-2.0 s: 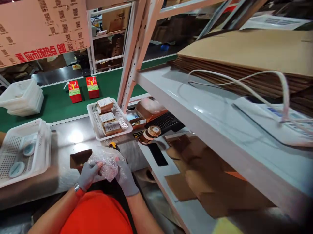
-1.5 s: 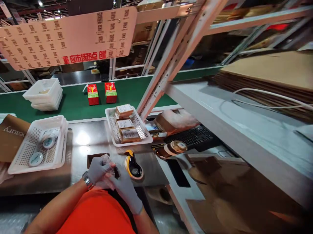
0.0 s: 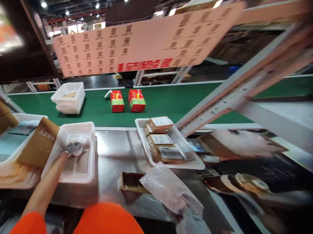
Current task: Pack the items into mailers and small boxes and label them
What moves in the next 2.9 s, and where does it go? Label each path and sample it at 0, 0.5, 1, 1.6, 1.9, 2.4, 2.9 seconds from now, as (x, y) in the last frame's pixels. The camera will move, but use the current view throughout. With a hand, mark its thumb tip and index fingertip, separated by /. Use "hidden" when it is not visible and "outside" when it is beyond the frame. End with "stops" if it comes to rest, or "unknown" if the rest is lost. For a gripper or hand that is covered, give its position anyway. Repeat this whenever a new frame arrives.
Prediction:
clear bubble wrap bag: hidden (173, 186) (145, 168) (144, 172) (141, 179) (138, 181) (130, 177)
round tin with light blue lid: hidden hidden (107, 174) (134, 195) (138, 208) (132, 196) (126, 190)
round tin with light blue lid: hidden hidden (107, 162) (130, 183) (134, 194) (128, 184) (122, 181)

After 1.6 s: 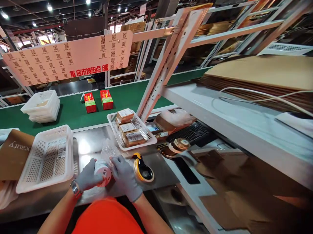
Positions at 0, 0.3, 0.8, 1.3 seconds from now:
clear bubble wrap bag: (109, 155) (107, 160) (106, 163) (101, 162)
round tin with light blue lid: (103, 175) (107, 184) (102, 177) (99, 175)
round tin with light blue lid: (101, 168) (104, 175) (100, 169) (97, 168)
left hand: (103, 179)/(101, 164) (107, 191)/(106, 167) (102, 179)/(98, 165) (100, 174)/(94, 167)
right hand: (113, 163)/(108, 159) (112, 163)/(111, 168) (119, 169)/(118, 161) (110, 173)/(107, 173)

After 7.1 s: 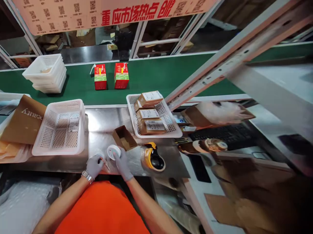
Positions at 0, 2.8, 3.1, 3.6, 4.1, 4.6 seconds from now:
clear bubble wrap bag: (108, 165) (119, 152) (118, 155) (118, 153) hidden hidden
small brown cardboard box: (124, 138) (117, 152) (119, 155) (118, 154) stops
left hand: (102, 160)/(103, 161) (110, 147)/(105, 139) (108, 150)/(105, 144) (113, 155)/(109, 147) (114, 160)/(110, 152) (115, 155)/(105, 146)
right hand: (112, 151)/(113, 147) (122, 159)/(119, 152) (130, 159)/(130, 159) (119, 155)/(117, 156) (115, 154)/(115, 156) (124, 154)/(122, 144)

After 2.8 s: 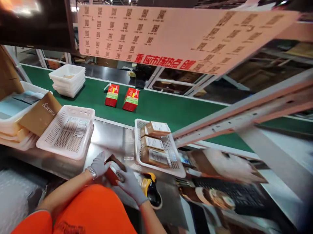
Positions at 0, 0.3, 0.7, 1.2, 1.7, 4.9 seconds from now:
small brown cardboard box: (114, 170) (116, 174) (115, 172) (112, 172) (113, 171) (123, 183)
yellow and black tape dispenser: (152, 191) (152, 191) (152, 191) (152, 191) (152, 191) (156, 214)
left hand: (109, 162)/(105, 153) (107, 165)/(104, 158) (110, 171)/(108, 162) (110, 177)/(108, 168) (111, 173)/(103, 159) (114, 168)/(112, 168)
right hand: (118, 179)/(116, 170) (127, 181)/(126, 182) (116, 174)/(113, 174) (112, 171)/(111, 173) (121, 174)/(122, 163) (149, 209)/(142, 201)

